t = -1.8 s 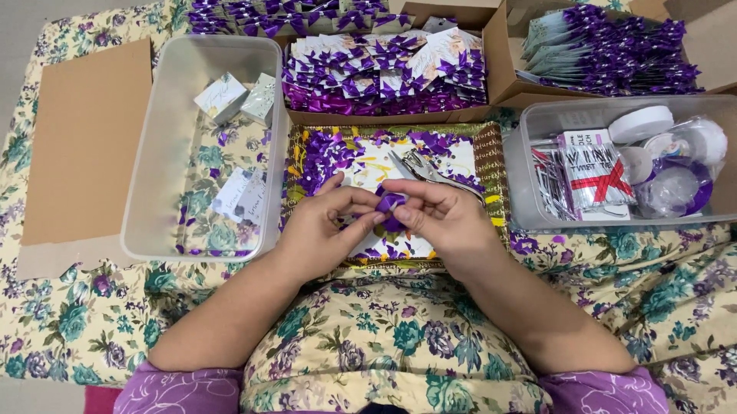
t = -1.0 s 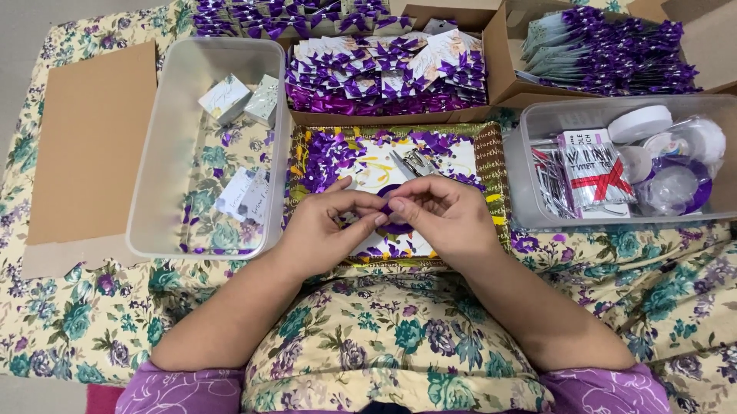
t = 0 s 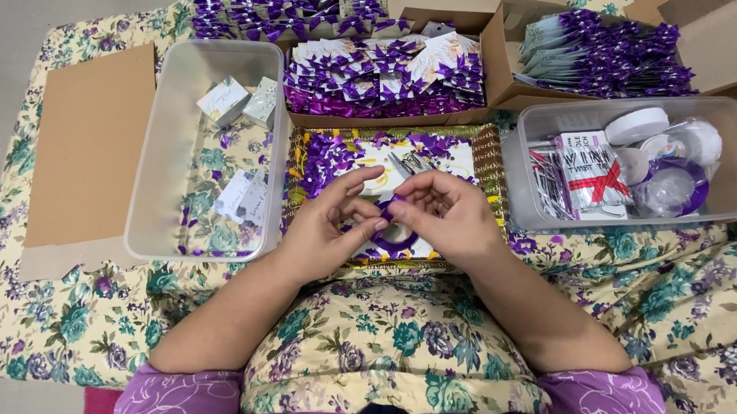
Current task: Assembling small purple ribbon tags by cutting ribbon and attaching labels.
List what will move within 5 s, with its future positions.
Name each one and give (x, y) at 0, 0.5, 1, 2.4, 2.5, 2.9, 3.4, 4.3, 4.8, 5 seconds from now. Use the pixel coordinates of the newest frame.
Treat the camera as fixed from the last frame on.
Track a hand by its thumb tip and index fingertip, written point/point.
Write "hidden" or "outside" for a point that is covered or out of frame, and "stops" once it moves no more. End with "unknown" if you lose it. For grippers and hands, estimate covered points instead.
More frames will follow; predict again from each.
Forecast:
purple ribbon roll: (395, 223) (396, 227) (355, 175) stops
black-handled scissors: (407, 169) (407, 169) (426, 191) (433, 191) (432, 190) (433, 186) (401, 172) (386, 208) (383, 202) (427, 189)
left hand: (382, 227)/(380, 170) (385, 227)/(397, 222) (374, 217)/(384, 217) (365, 204)/(375, 196) (366, 204)/(376, 196) (363, 202)/(376, 194) (373, 200)/(366, 167) (379, 210)/(380, 195) (380, 217)/(382, 205) (366, 204)/(377, 191)
right hand: (393, 211)/(398, 197) (404, 206)/(406, 191) (419, 206)/(427, 178) (436, 219)/(454, 215) (438, 216)/(455, 218) (461, 195)/(463, 201) (447, 204)/(434, 225) (440, 223)/(429, 247) (400, 253)/(396, 254) (416, 253)/(417, 180)

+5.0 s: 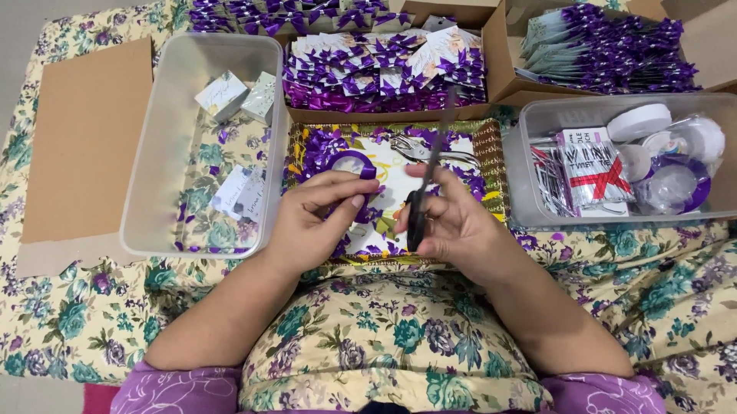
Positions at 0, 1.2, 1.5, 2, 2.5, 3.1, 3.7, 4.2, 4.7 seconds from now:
black-handled scissors: (425, 184) (417, 191) (412, 193) (416, 201) (428, 232) (423, 239) (422, 239) (422, 238) (438, 219)
left hand: (363, 200)/(374, 187) (368, 209)/(372, 193) (370, 210)/(372, 192) (371, 217)/(368, 177) (368, 223)/(372, 183) (380, 238)/(393, 206) (380, 239)/(393, 206) (380, 238)/(393, 209) (366, 200)/(358, 151)
right hand: (413, 249)/(414, 175) (379, 230)/(394, 206) (377, 232)/(390, 210) (395, 229)/(401, 206) (451, 276)/(427, 226) (435, 282)/(421, 230) (438, 283)/(420, 232) (440, 274)/(422, 231) (439, 255)/(434, 223)

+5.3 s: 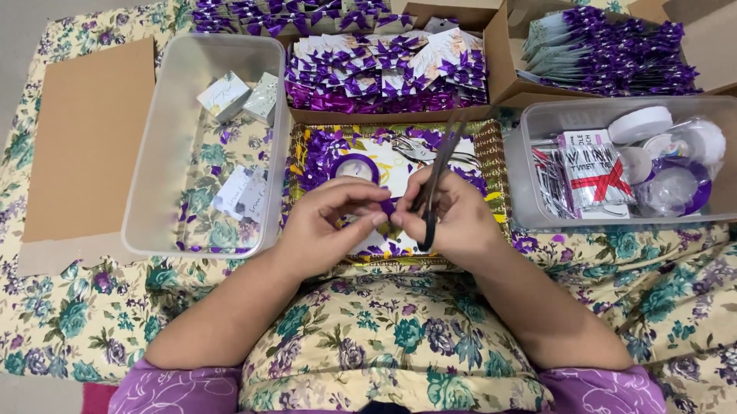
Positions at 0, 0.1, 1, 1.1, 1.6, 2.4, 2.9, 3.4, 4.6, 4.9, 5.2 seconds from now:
black-handled scissors: (434, 186) (427, 187) (458, 149) (458, 149) (463, 155) (464, 166) (455, 169) (459, 165) (424, 203) (420, 205) (426, 202)
short purple ribbon piece: (388, 207) (388, 208) (416, 196) (416, 195) (410, 189) (404, 191) (409, 188) (408, 190) (388, 196) stops
left hand: (383, 220)/(387, 197) (378, 221)/(378, 194) (399, 201)/(410, 192) (398, 201)/(408, 195) (393, 197)/(404, 184) (392, 196)/(397, 181) (394, 197)/(401, 184) (396, 197)/(403, 184) (384, 196)/(388, 191) stops
right hand: (398, 222)/(409, 199) (400, 230)/(408, 206) (421, 197)/(432, 170) (421, 197)/(431, 170) (419, 196)/(430, 171) (422, 193)/(437, 169) (413, 198)/(429, 177) (416, 196)/(431, 176) (429, 234)/(443, 206) (422, 234)/(442, 205) (429, 226)/(446, 206)

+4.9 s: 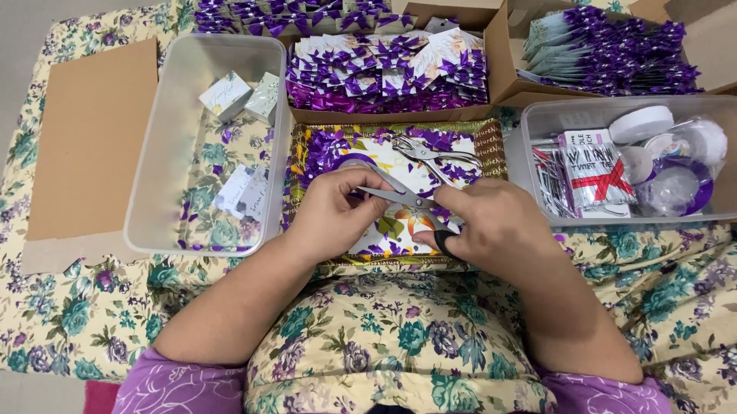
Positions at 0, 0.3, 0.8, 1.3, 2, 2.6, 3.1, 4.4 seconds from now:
black-handled scissors: (419, 205) (425, 202) (432, 195) stops
short purple ribbon piece: (387, 194) (388, 195) (398, 187) (402, 208) (411, 207) (412, 208) (412, 209) (399, 198)
left hand: (386, 199)/(389, 193) (388, 198)/(390, 193) (389, 193)/(392, 178) (406, 220)/(409, 201) (403, 220)/(401, 212) (403, 221)/(404, 216) (396, 224)/(398, 217) (391, 209)/(388, 197)
right hand: (421, 234)/(441, 205) (428, 227)/(445, 206) (444, 226)/(447, 202) (412, 212)/(401, 187) (421, 202)/(410, 193) (424, 197)/(423, 197) (433, 217)/(426, 212) (408, 205)/(416, 187)

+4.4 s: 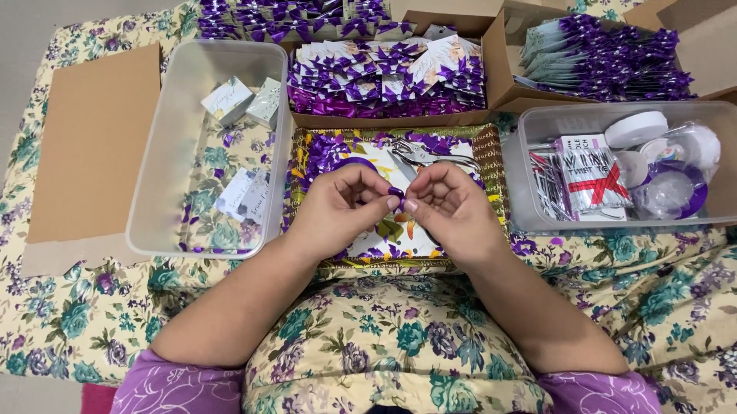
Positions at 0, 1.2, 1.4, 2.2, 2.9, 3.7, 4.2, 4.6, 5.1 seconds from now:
silver twist tie: hidden hidden hidden (552, 164) (439, 182) (397, 192) (403, 206) (409, 210) (408, 223)
left hand: (390, 208)/(387, 196) (393, 206)/(392, 194) (392, 207)/(391, 197) (392, 210)/(391, 199) (394, 208)/(393, 195) (397, 207)/(395, 194) (394, 216)/(397, 203) stops
right hand: (407, 204)/(415, 186) (538, 141)/(536, 125) (548, 170)/(564, 169) (574, 171)/(577, 173) (443, 200)/(439, 173) (408, 217)/(394, 184) (410, 206)/(407, 196) (414, 204)/(406, 185) (415, 215)/(405, 213)

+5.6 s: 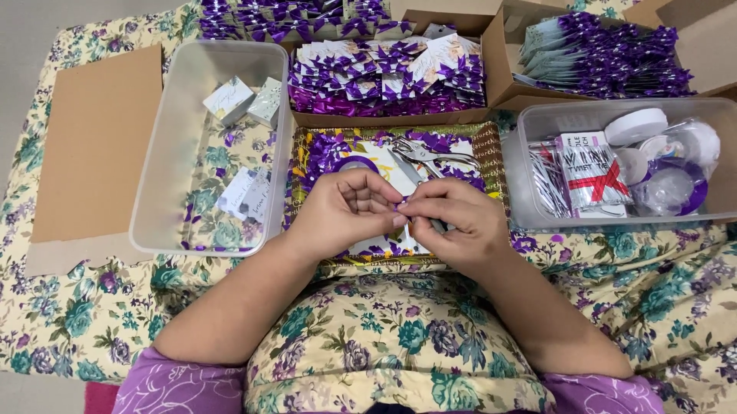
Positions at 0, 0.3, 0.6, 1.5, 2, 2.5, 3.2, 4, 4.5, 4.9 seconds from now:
short purple ribbon piece: (403, 206) (401, 200) (397, 196) (393, 197) (387, 194) (385, 185) (401, 197) stops
silver twist tie: (407, 225) (403, 216) (401, 217) (393, 216) (387, 217) (386, 211) (409, 220) (406, 224) (407, 215) (400, 211)
left hand: (397, 224)/(396, 201) (393, 209)/(391, 186) (390, 204)/(388, 177) (389, 207)/(388, 169) (385, 200)/(377, 162) (378, 191)/(361, 150) (395, 206)/(390, 152) (391, 213)/(410, 172) (394, 217)/(398, 162) (392, 212)/(392, 153)
right hand: (417, 212)/(404, 214) (412, 225)/(409, 218) (407, 236)/(404, 237) (402, 227)/(398, 239) (391, 235)/(389, 247) (392, 232)/(390, 242) (411, 206)/(409, 197) (411, 209)/(408, 202) (406, 211)/(407, 201) (409, 216)/(407, 213)

